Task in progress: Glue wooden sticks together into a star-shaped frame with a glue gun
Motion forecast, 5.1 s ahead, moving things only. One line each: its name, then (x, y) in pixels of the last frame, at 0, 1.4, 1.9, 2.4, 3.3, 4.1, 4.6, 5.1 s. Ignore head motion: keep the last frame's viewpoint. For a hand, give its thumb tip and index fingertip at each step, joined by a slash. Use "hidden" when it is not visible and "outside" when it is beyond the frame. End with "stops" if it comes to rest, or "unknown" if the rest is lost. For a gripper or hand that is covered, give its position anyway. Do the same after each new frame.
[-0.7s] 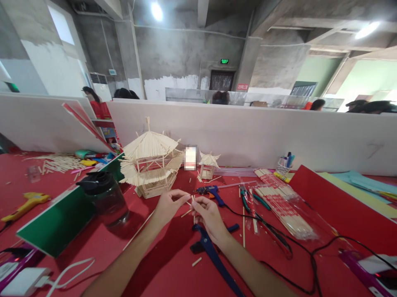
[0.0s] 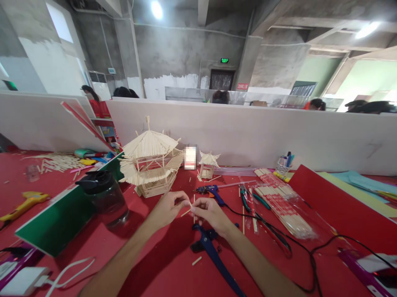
blue pipe cutter: (209, 247) (209, 247) (209, 247) (209, 247) (210, 241) (209, 214) stops
short wooden stick: (190, 204) (202, 191) (196, 198) (195, 201) (190, 203) stops
right hand: (189, 208)/(192, 211) (202, 196)/(204, 197) (196, 201)/(199, 201) (195, 204)/(199, 205) (214, 260)/(212, 233) (210, 217)/(210, 223) stops

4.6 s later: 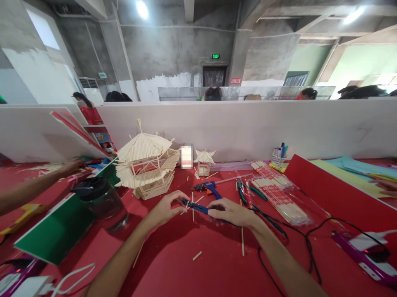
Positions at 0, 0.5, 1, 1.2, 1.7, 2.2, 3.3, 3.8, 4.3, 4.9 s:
blue pipe cutter: (205, 210) (204, 210) (204, 210) (204, 210) (204, 210) (204, 210) (199, 210) (198, 211) (197, 211) (192, 217)
left hand: (187, 209)/(189, 202) (188, 208)/(190, 202) (189, 207)/(191, 201) (189, 208)/(190, 201) (189, 208)/(190, 202) (189, 206)/(188, 201) (184, 208)/(189, 205) (185, 211)/(189, 209) (185, 211)/(189, 210) (176, 216)/(181, 212)
right hand: (207, 212)/(208, 219) (206, 213)/(207, 219) (206, 212)/(207, 218) (206, 212)/(207, 219) (206, 213)/(207, 218) (205, 209)/(206, 216) (200, 209)/(206, 215) (199, 210)/(205, 217) (198, 210)/(206, 217) (193, 215)/(202, 223)

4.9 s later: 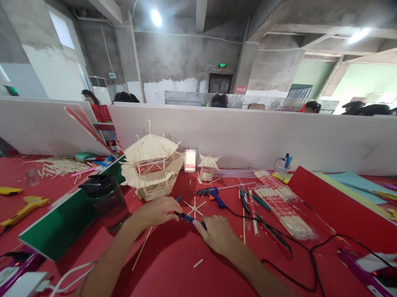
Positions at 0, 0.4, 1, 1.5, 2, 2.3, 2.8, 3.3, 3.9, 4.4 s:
blue pipe cutter: (194, 221) (192, 229) (186, 243) (186, 249) stops
blue hot glue gun: (213, 192) (213, 192) (213, 192) (213, 192) (213, 192) (213, 191) (212, 184) (215, 192) (217, 199) (215, 198)
left hand: (179, 219)/(184, 216) (171, 220)/(179, 224) (178, 207)/(180, 210) (183, 209)/(184, 213) (189, 213)/(190, 219) (189, 215)/(190, 221) (182, 210)/(189, 215) (188, 216)/(196, 219) (189, 215)/(194, 219) (188, 213)/(195, 216)
right hand: (196, 220)/(204, 228) (192, 229)/(203, 234) (186, 251)/(193, 230) (179, 260)/(192, 226) (212, 194)/(219, 193) (214, 192)/(218, 197) (214, 189)/(212, 191) (212, 193)/(210, 199) (215, 201)/(216, 207) (213, 199)/(216, 207)

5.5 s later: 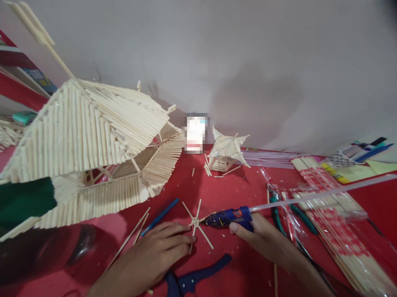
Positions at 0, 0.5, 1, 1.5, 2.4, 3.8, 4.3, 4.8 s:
blue hot glue gun: (234, 218) (234, 207) (223, 195) (223, 192) stops
left hand: (177, 247)/(196, 251) (176, 249)/(194, 253) (182, 239)/(188, 246) (185, 233)/(186, 241) (190, 239)/(190, 240) (186, 241)/(195, 242) stops
right hand: (231, 219)/(230, 222) (236, 224)/(234, 220) (231, 209)/(232, 206) (223, 216)/(222, 211) (194, 244)/(191, 246) (202, 217)/(198, 222) (201, 218)/(198, 225) (205, 217)/(201, 222)

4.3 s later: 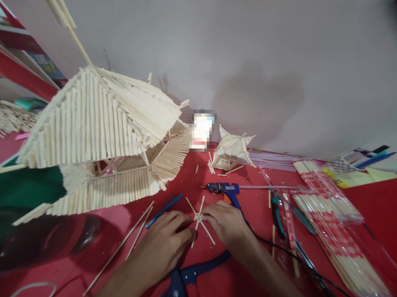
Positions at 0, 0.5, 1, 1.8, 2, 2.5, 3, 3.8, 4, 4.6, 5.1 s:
right hand: (204, 214)/(200, 220) (207, 213)/(203, 218) (206, 214)/(202, 218) (209, 214)/(201, 217) (210, 215)/(201, 217) (212, 219)/(199, 220) (212, 219)/(198, 219) (210, 217)/(198, 216) (207, 215)/(201, 216) stops

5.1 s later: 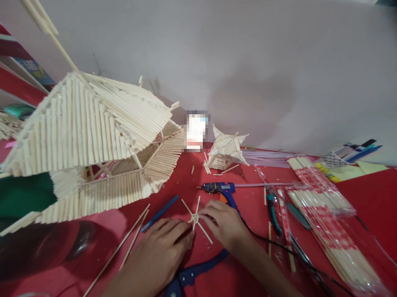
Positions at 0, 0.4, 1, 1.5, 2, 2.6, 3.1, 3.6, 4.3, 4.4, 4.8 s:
tiny wooden stick offcut: hidden hidden hidden (151, 286) (151, 286) (151, 286) hidden hidden (203, 220) (205, 217) hidden
left hand: (185, 243)/(196, 236) (182, 244)/(196, 235) (177, 236)/(191, 229) (166, 237)/(185, 226) (176, 245)/(188, 237) (155, 221)/(165, 220) outside outside (201, 222)/(202, 224) (205, 218)/(204, 220) (182, 216)/(189, 218)
right hand: (203, 215)/(197, 218) (206, 213)/(198, 215) (204, 217)/(198, 219) (208, 216)/(202, 219) (213, 217)/(203, 217) (214, 216)/(204, 219) (210, 267)/(208, 269) (227, 264)/(219, 261) (206, 233)/(206, 229) (210, 227)/(208, 225) (205, 226)/(204, 226)

